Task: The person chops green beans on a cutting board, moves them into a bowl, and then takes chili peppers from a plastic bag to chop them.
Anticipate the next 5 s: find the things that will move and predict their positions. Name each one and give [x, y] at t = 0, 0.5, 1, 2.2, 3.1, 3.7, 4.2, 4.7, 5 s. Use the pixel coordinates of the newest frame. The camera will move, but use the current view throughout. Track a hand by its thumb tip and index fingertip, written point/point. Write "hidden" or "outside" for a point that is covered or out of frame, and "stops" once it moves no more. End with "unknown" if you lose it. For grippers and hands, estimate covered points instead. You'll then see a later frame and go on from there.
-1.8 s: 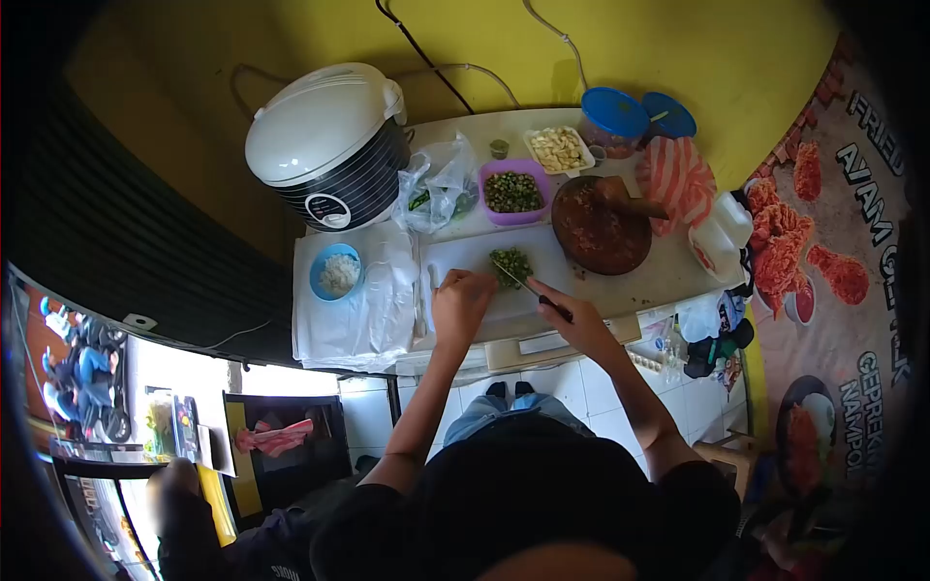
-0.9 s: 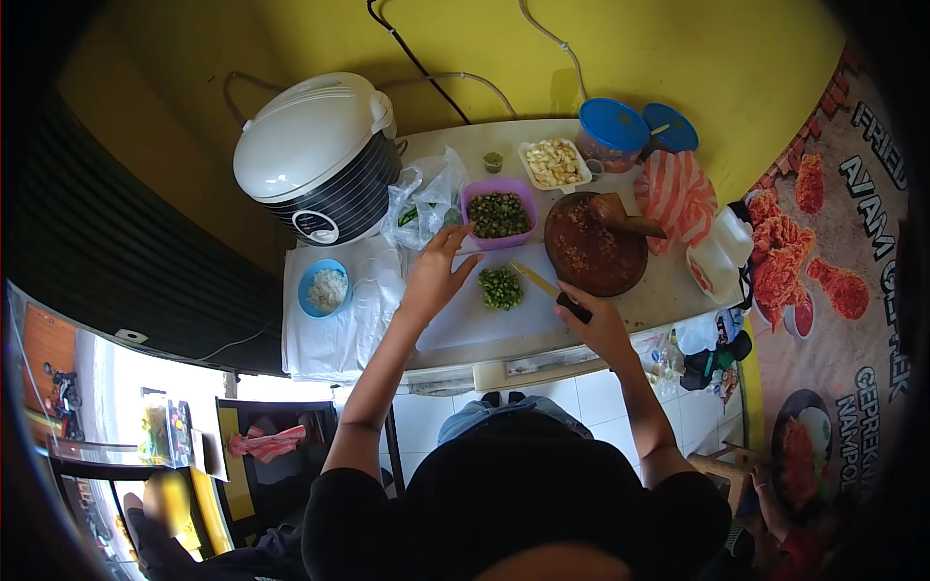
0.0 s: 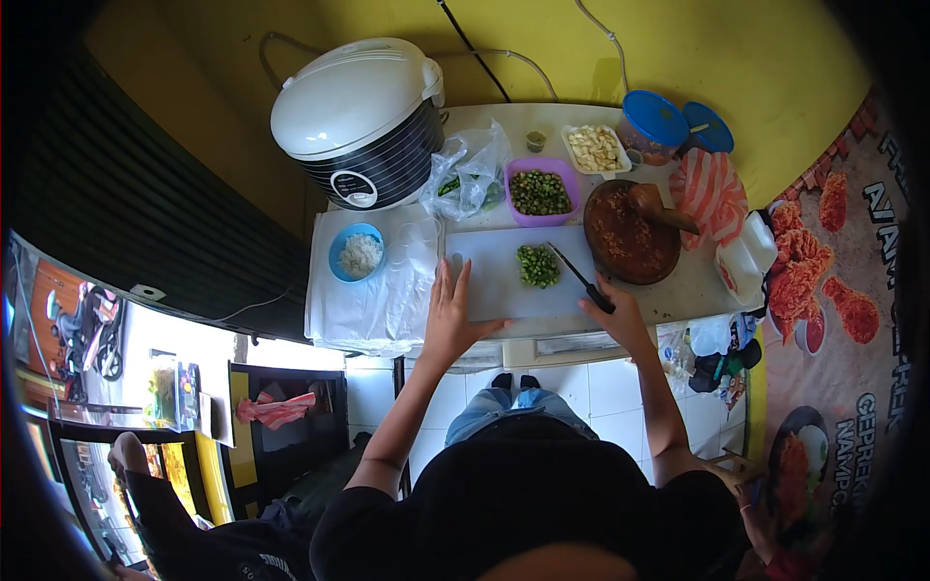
black-handled kitchen knife: [583, 280] [579, 276] [551, 305] [585, 284] [596, 280] [600, 283] [586, 275] [601, 286] [601, 293]
left hand: [505, 321]/[466, 261] [516, 316]/[499, 265] [529, 343]/[515, 277] [460, 285]/[443, 269] [473, 298]/[441, 255] [495, 330]/[457, 263] [505, 327]/[469, 263] [507, 329]/[474, 267] [514, 330]/[477, 265]
right hand: [580, 304]/[596, 275] [580, 297]/[583, 265] [552, 316]/[541, 291] [587, 301]/[599, 280] [596, 296]/[591, 284] [611, 291]/[600, 306] [591, 286]/[581, 278] [602, 299]/[613, 276] [601, 305]/[611, 282]

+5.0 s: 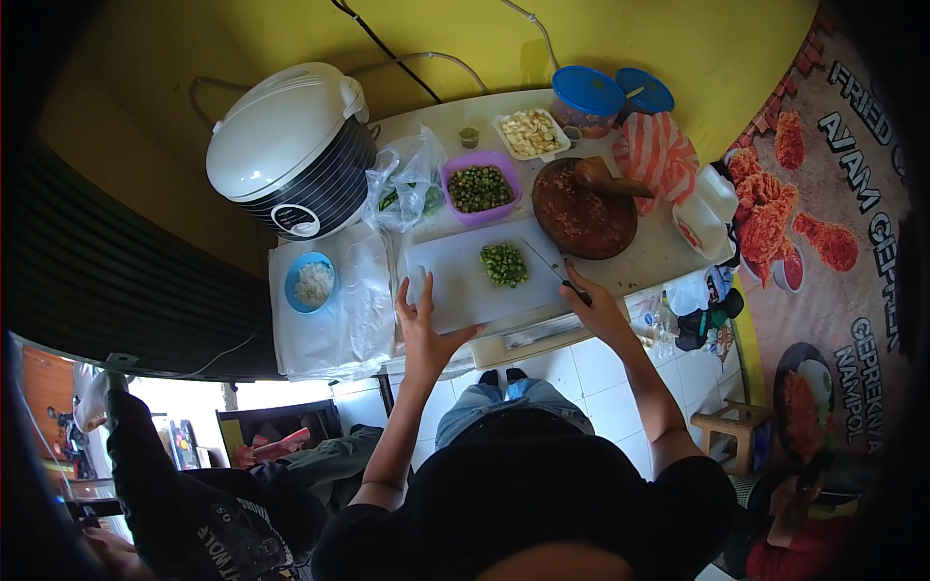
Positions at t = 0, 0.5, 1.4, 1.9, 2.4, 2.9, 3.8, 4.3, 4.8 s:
black-handled kitchen knife: [559, 276] [563, 270] [573, 211] [561, 197] [567, 214] [520, 213] [537, 193] [492, 168] [491, 220]
white plastic cutting board: [482, 273] [478, 276] [472, 221] [475, 208] stops
pile of chopped green vegetables: [503, 264] [503, 264] [486, 208] [487, 192] [487, 192] [486, 190] [481, 191] [480, 192] [477, 185]
left hand: [478, 330]/[427, 273] [470, 333]/[413, 280] [467, 280]/[417, 226] [465, 266]/[437, 234] stops
right hand: [561, 289]/[569, 263] [573, 273]/[556, 278] [582, 213]/[559, 218] [570, 197]/[550, 200] [571, 220]/[560, 194] [519, 225]/[514, 196] [548, 210]/[549, 198] [504, 189]/[511, 185] [513, 236]/[495, 214]

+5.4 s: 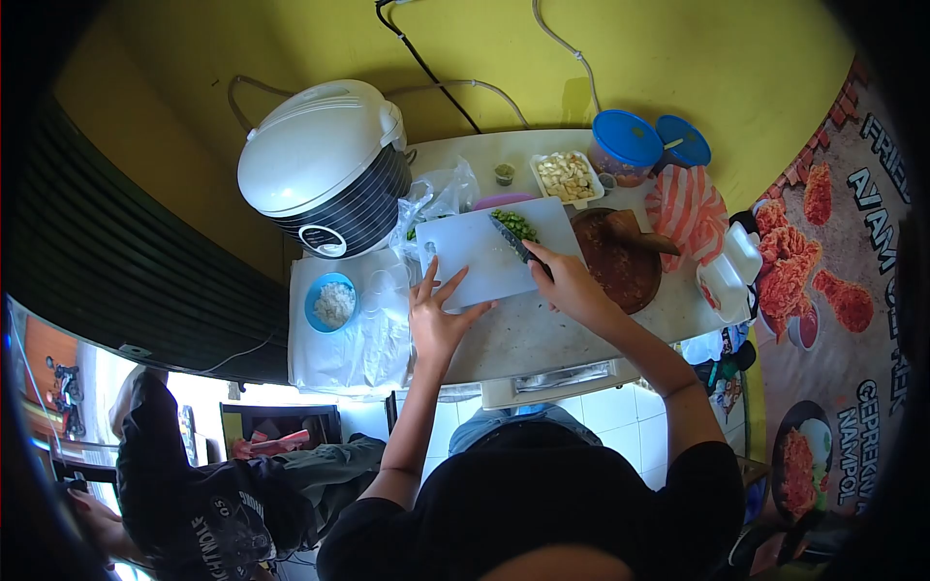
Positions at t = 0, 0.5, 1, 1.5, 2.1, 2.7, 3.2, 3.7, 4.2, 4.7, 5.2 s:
black-handled kitchen knife: [525, 253] [561, 226] [548, 220] [528, 238] [518, 243] [554, 226] [527, 201] [513, 235] [555, 217] [524, 197] [523, 239]
pile of chopped green vegetables: [514, 227] [518, 234] [516, 233] [506, 227] [508, 217] [511, 220] [502, 218] [506, 213] [512, 215] [502, 214] [502, 211]
right hand: [529, 267]/[522, 248] [577, 229]/[572, 220] [560, 220]/[548, 224] [548, 236]/[537, 233] [523, 253]/[520, 238] [565, 220]/[558, 216] [534, 197]/[528, 196] [517, 248]/[514, 236] [564, 210]/[558, 208] [528, 192]/[524, 193] [526, 249]/[522, 235]

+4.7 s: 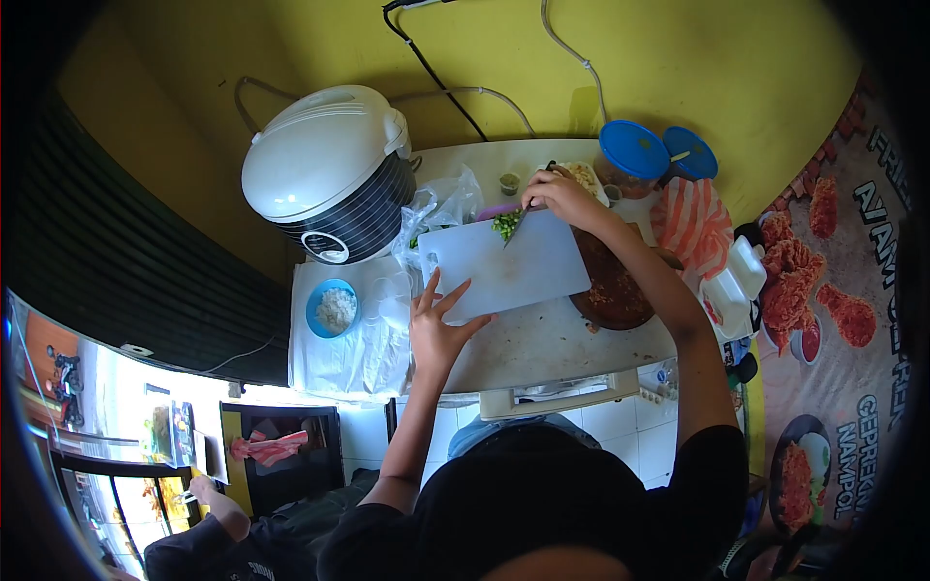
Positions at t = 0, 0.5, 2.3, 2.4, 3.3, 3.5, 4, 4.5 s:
black-handled kitchen knife: [527, 208] [525, 250] [534, 225] [536, 225] [518, 207] [531, 196] [583, 236] [602, 329]
white plastic cutting board: [504, 264] [504, 265] [503, 263] [503, 263] [503, 263] [502, 264] [505, 262] [503, 327]
right hand: [533, 204]/[528, 204] [528, 261]/[524, 247] [539, 233]/[530, 222] [541, 234]/[530, 224] [529, 201]/[522, 204] [542, 193]/[534, 190] [569, 234]/[576, 251] [581, 311]/[586, 324]

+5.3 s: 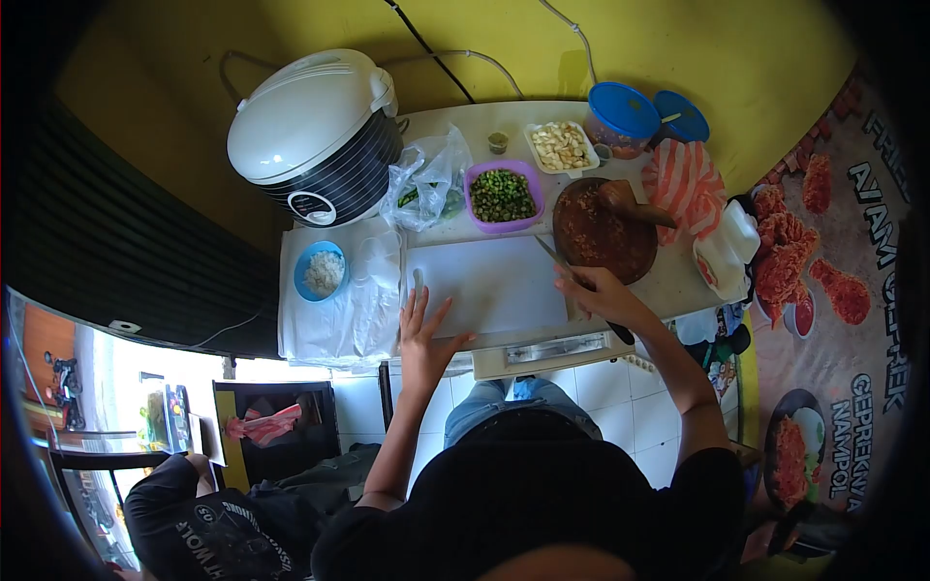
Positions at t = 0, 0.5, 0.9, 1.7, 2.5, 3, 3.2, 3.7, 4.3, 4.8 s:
black-handled kitchen knife: [578, 282] [521, 263] [508, 265] [529, 271] stops
clear plastic bag of chili peppers: [426, 184] [426, 184] [426, 184] [423, 188] [426, 212] stops
handful of green chili peppers: hidden hidden hidden hidden hidden hidden hidden [426, 219] [425, 206] [445, 266]
left hand: [468, 337]/[447, 299] [463, 310]/[450, 278] [446, 240]/[419, 205] [429, 229]/[427, 217] [430, 247]/[409, 198] [425, 249]/[400, 197] [426, 249]/[400, 198] [427, 252]/[402, 199] [430, 248]/[404, 197] [408, 256]/[397, 223]
right hand: [557, 285]/[555, 287] [522, 277]/[504, 255] [496, 267]/[479, 248] [437, 214]/[435, 208] [424, 234]/[417, 215] [431, 243]/[418, 210] [432, 246]/[419, 211] [431, 245]/[419, 218] [424, 222]/[419, 212] [448, 286]/[441, 274]

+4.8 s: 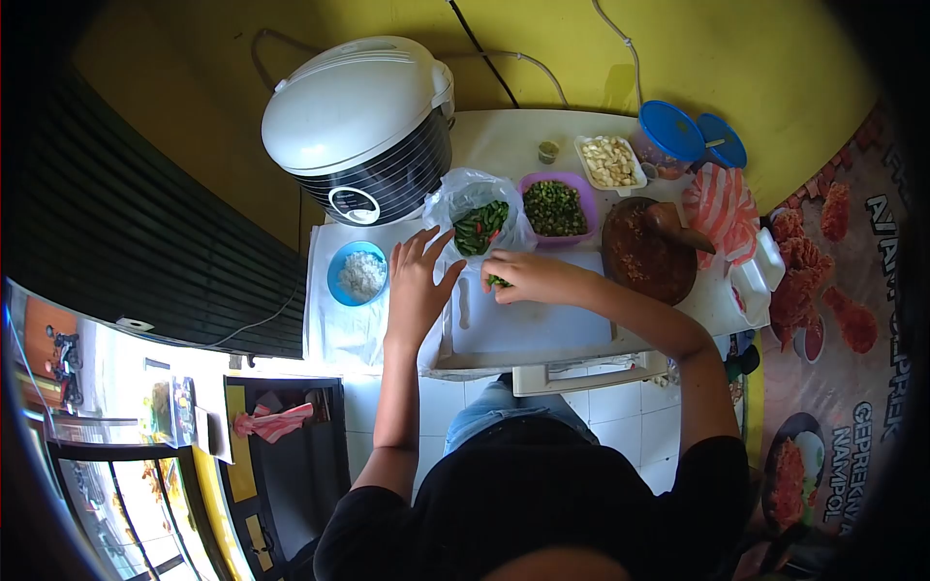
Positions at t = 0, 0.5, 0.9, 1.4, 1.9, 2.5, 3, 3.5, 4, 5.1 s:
handful of green chili peppers: [497, 279] [495, 299] [501, 297] [508, 288] [511, 294] [512, 291] [510, 291] [510, 291] [509, 292] [520, 301]
left hand: [460, 266]/[451, 230] [529, 325]/[467, 274] [528, 319]/[471, 275] [517, 304]/[483, 267] [515, 302]/[514, 290] [513, 302]/[511, 289] [507, 293]/[493, 279] [507, 294]/[493, 280] [507, 294]/[490, 275] [527, 299]/[531, 277]
right hand: [499, 300]/[492, 286] [496, 308]/[487, 290] [504, 311]/[491, 288] [530, 281]/[511, 253] [508, 229]/[493, 224] [535, 265]/[523, 256] [511, 272]/[505, 265] [510, 264]/[512, 256] [512, 260]/[504, 258] [538, 270]/[536, 258]

